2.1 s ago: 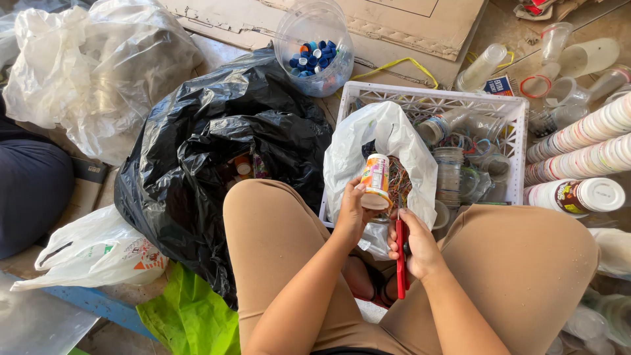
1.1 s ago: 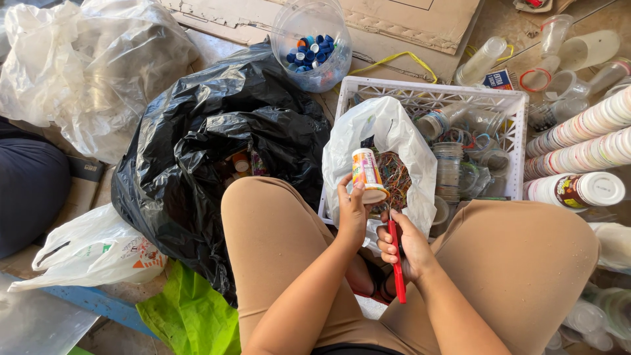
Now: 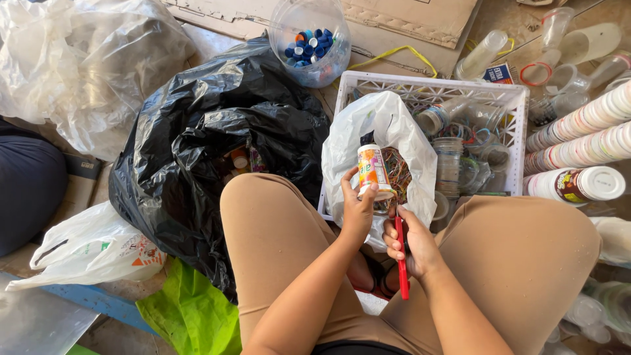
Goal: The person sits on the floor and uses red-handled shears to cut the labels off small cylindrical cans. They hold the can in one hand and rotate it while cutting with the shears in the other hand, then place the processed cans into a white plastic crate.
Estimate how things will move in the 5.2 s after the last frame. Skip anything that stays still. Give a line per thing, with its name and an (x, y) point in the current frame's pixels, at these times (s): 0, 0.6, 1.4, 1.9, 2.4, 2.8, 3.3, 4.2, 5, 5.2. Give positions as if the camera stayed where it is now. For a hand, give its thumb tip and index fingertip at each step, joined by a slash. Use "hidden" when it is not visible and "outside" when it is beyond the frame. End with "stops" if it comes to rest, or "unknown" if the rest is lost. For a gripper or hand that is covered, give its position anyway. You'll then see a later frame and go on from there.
left hand: (374, 182)/(355, 167) (373, 183)/(354, 172) (357, 176)/(348, 155) (368, 183)/(359, 159) (372, 186)/(356, 163) (382, 192)/(357, 167) (394, 194)/(363, 165) (376, 190)/(364, 159) (382, 189)/(365, 163) (380, 185)/(358, 160)

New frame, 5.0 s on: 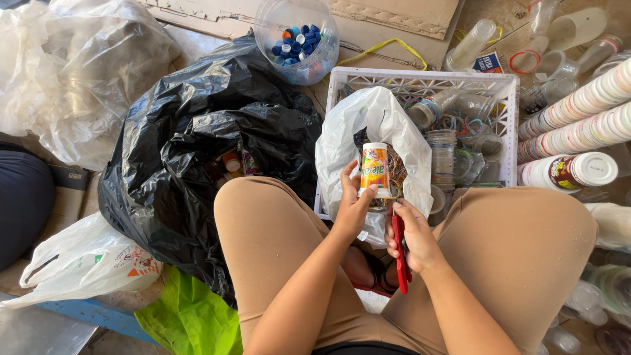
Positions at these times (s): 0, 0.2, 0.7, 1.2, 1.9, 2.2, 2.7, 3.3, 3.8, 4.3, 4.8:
white and orange printed cup: (375, 170) (370, 165) (370, 170) (366, 171) (361, 173) (358, 175) (366, 173) (368, 175) (366, 173) (370, 173) (350, 170)
left hand: (373, 186)/(355, 161) (371, 182)/(347, 158) (366, 187)/(349, 167) (368, 189)/(358, 164) (375, 186)/(345, 165) (371, 186)/(342, 168) (368, 181)/(354, 168) (371, 182)/(355, 170) (370, 180)/(350, 167) (376, 182)/(356, 166) (347, 166)/(337, 168)
right hand: (397, 202)/(392, 212) (394, 205)/(389, 215) (397, 205)/(392, 215) (397, 208)/(393, 223) (393, 207)/(390, 218) (390, 208)/(387, 217) (393, 205)/(388, 216) (397, 202)/(392, 213) (397, 205)/(391, 217) (406, 193)/(398, 222) (404, 191)/(400, 206)

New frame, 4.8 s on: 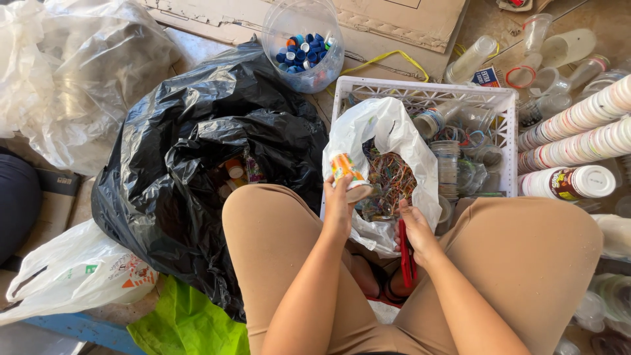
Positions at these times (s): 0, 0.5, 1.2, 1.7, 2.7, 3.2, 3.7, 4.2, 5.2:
white and orange printed cup: (349, 177) (375, 174) (392, 193) (376, 178) (385, 184) (389, 199) (377, 181) stops
red-handled cutter: (405, 248) (419, 233) (421, 225) (404, 245) (414, 235) (417, 231) (404, 254) (409, 254) (409, 257)
left hand: (346, 172)/(335, 174) (376, 180)/(367, 170) (397, 198)/(389, 189) (386, 192)/(375, 175) (378, 184)/(372, 174) (385, 186)/(380, 184) (375, 179)/(364, 165) (377, 186)/(360, 154) (383, 188)/(359, 156)
right hand: (403, 199)/(397, 213) (402, 211)/(408, 198) (402, 212)/(408, 210) (404, 210)/(396, 214) (414, 203)/(412, 198) (405, 211)/(406, 208) (401, 210)/(395, 216) (401, 210)/(395, 216) (405, 214)/(397, 220)

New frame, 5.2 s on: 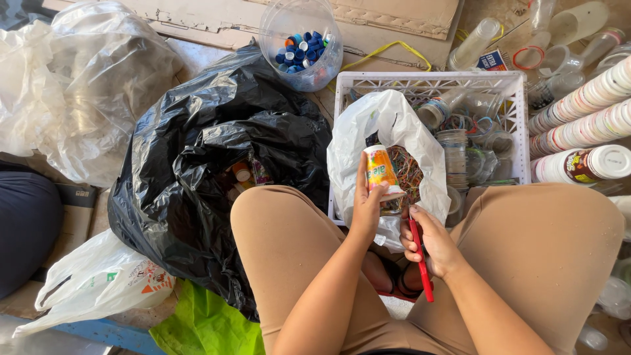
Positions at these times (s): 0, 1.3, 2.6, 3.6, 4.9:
left hand: (387, 182)/(361, 151) (400, 189)/(374, 150) (381, 184)/(366, 155) (389, 178)/(359, 148) (381, 184)/(353, 169)

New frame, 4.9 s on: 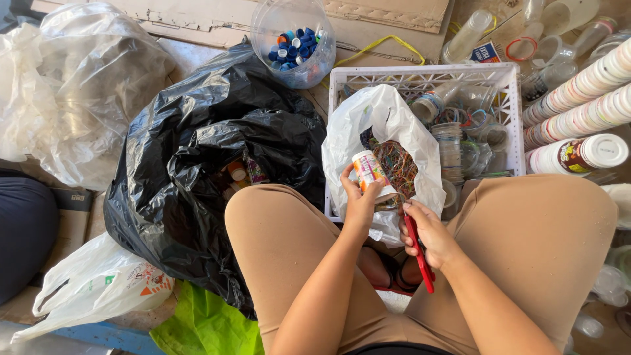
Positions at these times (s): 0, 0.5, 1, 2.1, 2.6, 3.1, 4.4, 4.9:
white and orange printed cup: (372, 176) (380, 176) (408, 185) (418, 191) (494, 190) outside hidden hidden
red-handled cutter: (416, 247) (411, 227) (444, 238) (456, 243) (532, 234) outside hidden hidden
left hand: (378, 180)/(350, 165) (387, 181)/(365, 161) (414, 191)/(393, 171) (427, 214)/(411, 175) (397, 196)/(394, 164) (372, 199)/(372, 183) (269, 242)/(259, 240) (251, 271)/(245, 264)
right hand: (406, 203)/(402, 210) (415, 197)/(408, 224) (439, 202)/(436, 225) (450, 204)/(438, 194) (531, 191)/(531, 174) outside unknown

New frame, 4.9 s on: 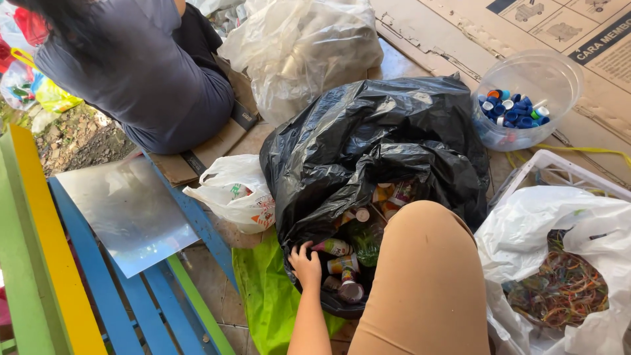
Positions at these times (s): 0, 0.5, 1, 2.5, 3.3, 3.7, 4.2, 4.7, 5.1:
purple printed plastic cup: (350, 287) (354, 286) hidden (517, 339) (534, 331) (533, 308) (537, 321) (546, 329) (546, 328)
left hand: (314, 254)/(312, 244) (350, 306)/(351, 288) (361, 302)/(361, 289) outside/(549, 312) outside/(573, 323) (573, 339)/(546, 293) (549, 340)/(572, 312) (554, 348)/(590, 332) outside/(557, 314)

